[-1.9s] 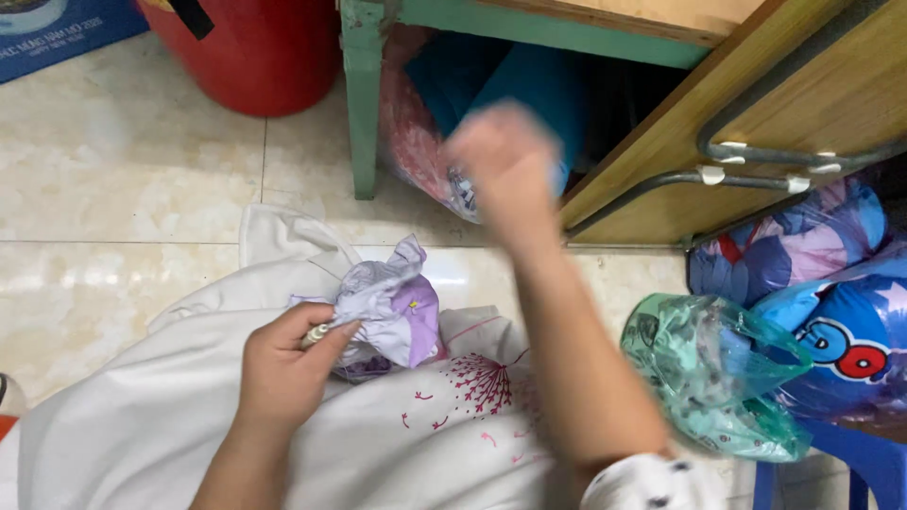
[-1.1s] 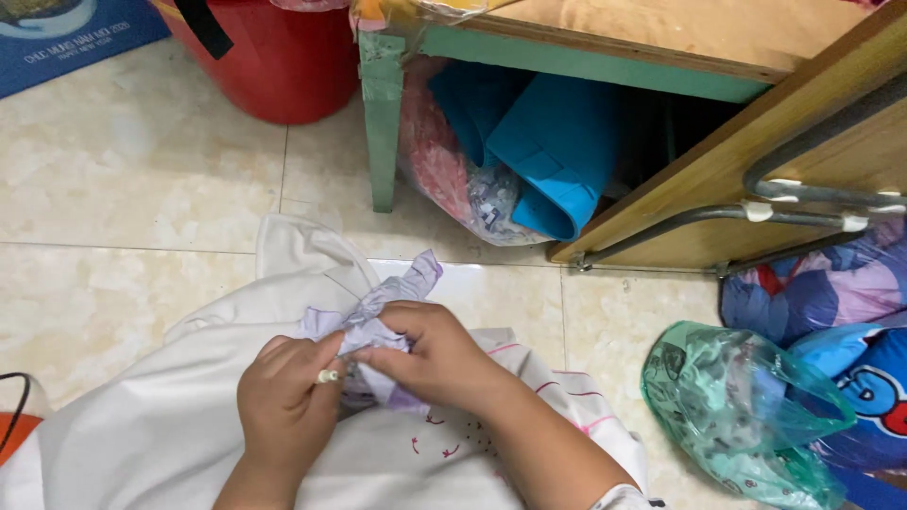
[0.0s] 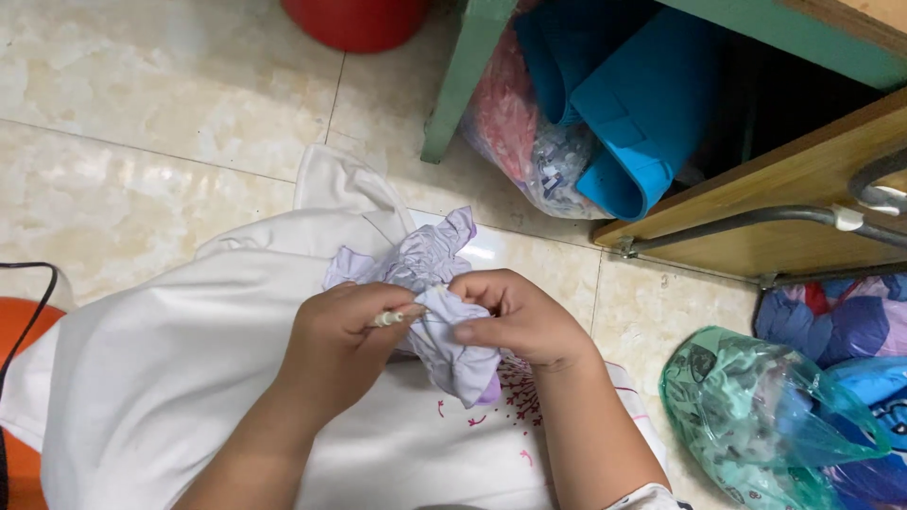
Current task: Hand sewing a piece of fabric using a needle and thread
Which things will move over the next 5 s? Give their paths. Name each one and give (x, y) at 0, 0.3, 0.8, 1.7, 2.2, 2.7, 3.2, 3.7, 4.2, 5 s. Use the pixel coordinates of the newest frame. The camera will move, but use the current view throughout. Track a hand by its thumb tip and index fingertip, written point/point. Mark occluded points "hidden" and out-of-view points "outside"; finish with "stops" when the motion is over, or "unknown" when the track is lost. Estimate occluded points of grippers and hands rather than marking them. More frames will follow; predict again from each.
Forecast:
lavender ruffled fabric: (429, 290) (425, 298) (423, 296) (424, 309) (423, 305) (415, 304) stops
white-handled seam ripper: (388, 319) (308, 300) (364, 331) (395, 364) (425, 337) (434, 335) (430, 334) (433, 329) (433, 326) hidden
left hand: (407, 307)/(415, 310) (348, 277)/(357, 278) (398, 325)/(401, 327) (400, 370)/(410, 349) (403, 355)/(417, 334) (404, 358)/(422, 333) (403, 359)/(419, 332) (402, 353)/(426, 330) (401, 349)/(427, 325) (402, 366)/(433, 333)
right hand: (448, 342)/(443, 325) (444, 327)/(443, 316) (450, 325)/(440, 333) (460, 326)/(452, 330) stops

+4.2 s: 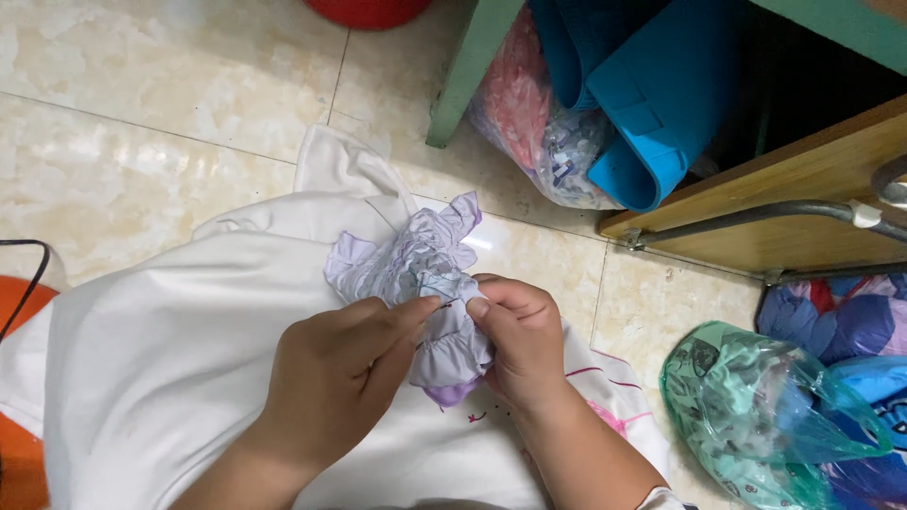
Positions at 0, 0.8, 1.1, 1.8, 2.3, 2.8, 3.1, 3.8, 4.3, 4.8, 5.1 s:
white-handled seam ripper: (441, 307) hidden hidden (436, 327) (429, 334) (424, 334) (422, 334) (415, 334) (432, 321) (428, 317) (405, 338)
left hand: (407, 331)/(435, 307) (408, 349)/(440, 315) (406, 349)/(437, 315) (422, 337)/(450, 317) (410, 340)/(443, 312) (403, 342)/(443, 315) (404, 342)/(444, 313) (398, 342)/(438, 312) (409, 338)/(438, 306) (426, 322)/(450, 303) (427, 326)/(453, 305)

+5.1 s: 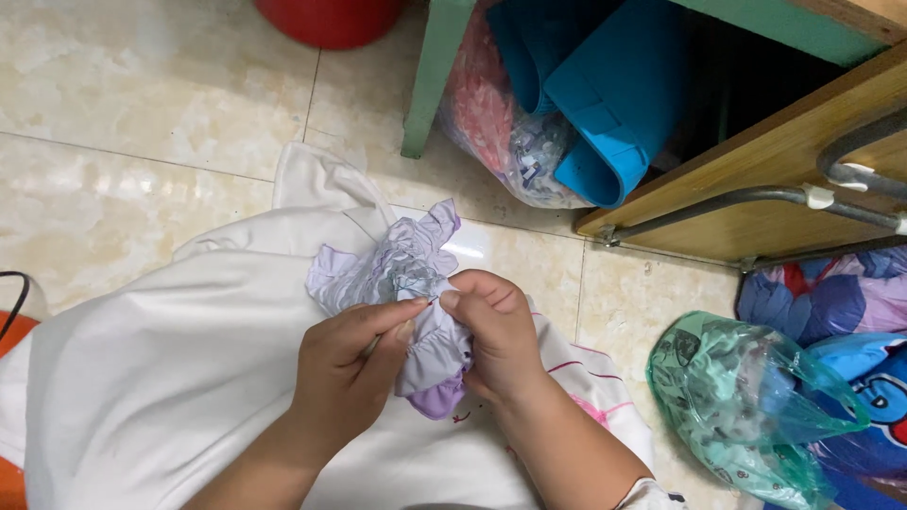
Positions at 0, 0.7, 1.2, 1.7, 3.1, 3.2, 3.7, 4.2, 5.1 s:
white-handled seam ripper: (377, 341) (424, 314) hidden hidden hidden hidden (414, 325) hidden hidden

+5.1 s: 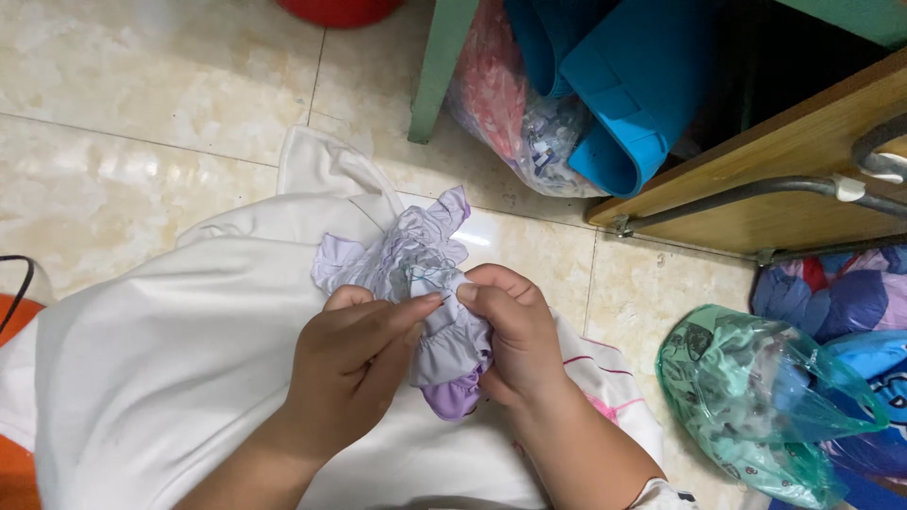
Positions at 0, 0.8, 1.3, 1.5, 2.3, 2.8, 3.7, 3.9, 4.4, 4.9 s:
left hand: (410, 326)/(438, 306) (406, 325)/(435, 303) (408, 322)/(442, 314) (416, 324)/(443, 313) (411, 326)/(442, 301) (418, 329)/(445, 308) (411, 346)/(444, 323) (392, 348)/(435, 323) (396, 347)/(431, 314) (390, 348)/(428, 315)
right hand: (462, 291)/(460, 296) (459, 295)/(457, 298) (463, 300)/(460, 303) (462, 302)/(460, 304) (462, 293)/(458, 299) (462, 298)/(459, 305) (461, 299)/(453, 303) (458, 302)/(451, 300) (453, 309)/(444, 304) (453, 307)/(446, 306)

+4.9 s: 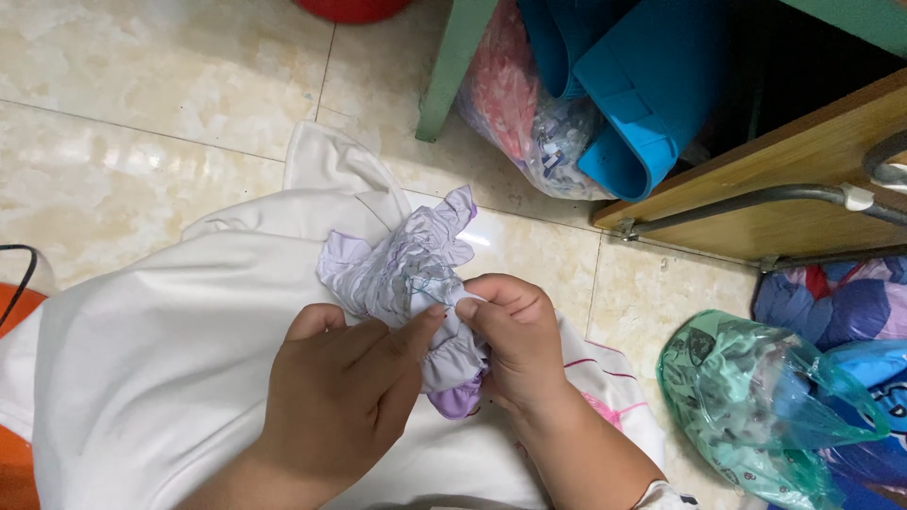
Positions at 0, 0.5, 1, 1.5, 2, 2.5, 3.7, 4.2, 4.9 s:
white-handled seam ripper: hidden (396, 329) (303, 293) (345, 301) (388, 308) (429, 316) (416, 341) (418, 349) (421, 335)
left hand: (401, 345)/(440, 313) (416, 332)/(417, 313) (326, 286)/(336, 288) (397, 348)/(430, 313) (395, 346)/(430, 314) (395, 346)/(423, 314) (423, 342)/(423, 322) (425, 350)/(430, 347) (404, 357)/(423, 318)
right hand: (461, 306)/(455, 305) (448, 316)/(445, 323) (449, 312)/(444, 321) (458, 308)/(458, 325) (458, 307)/(455, 321) (453, 306)/(448, 321) (466, 301)/(452, 311) (446, 302)/(453, 322) (460, 314)/(449, 321)

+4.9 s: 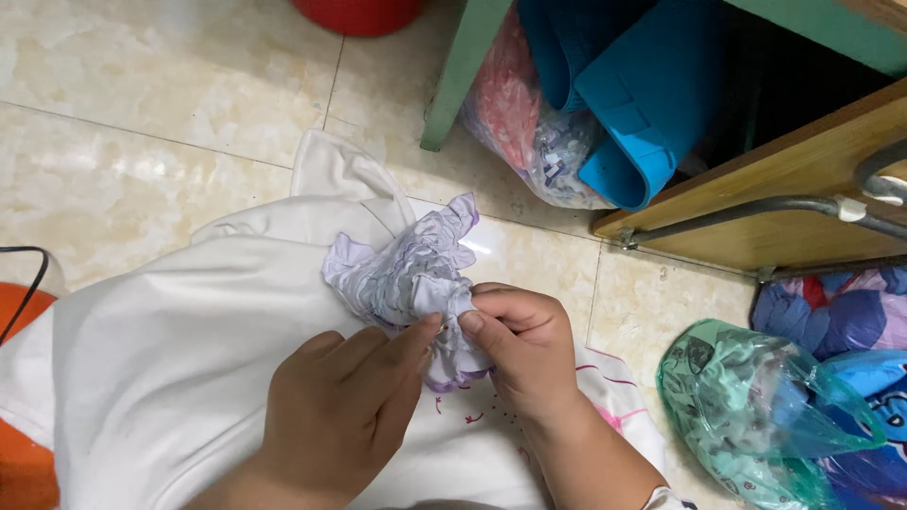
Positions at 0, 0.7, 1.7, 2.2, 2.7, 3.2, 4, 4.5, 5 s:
white-handled seam ripper: (428, 336) (431, 322) (435, 323) (435, 321) (436, 319) (439, 318) (429, 321) (408, 341) (432, 336)
left hand: (412, 356)/(431, 319) (414, 348)/(421, 316) (420, 339)/(437, 312) (424, 346)/(442, 319) (415, 340)/(433, 311) (421, 336)/(438, 311) (429, 329)/(443, 316) (440, 347)/(418, 311) (421, 347)/(431, 315)

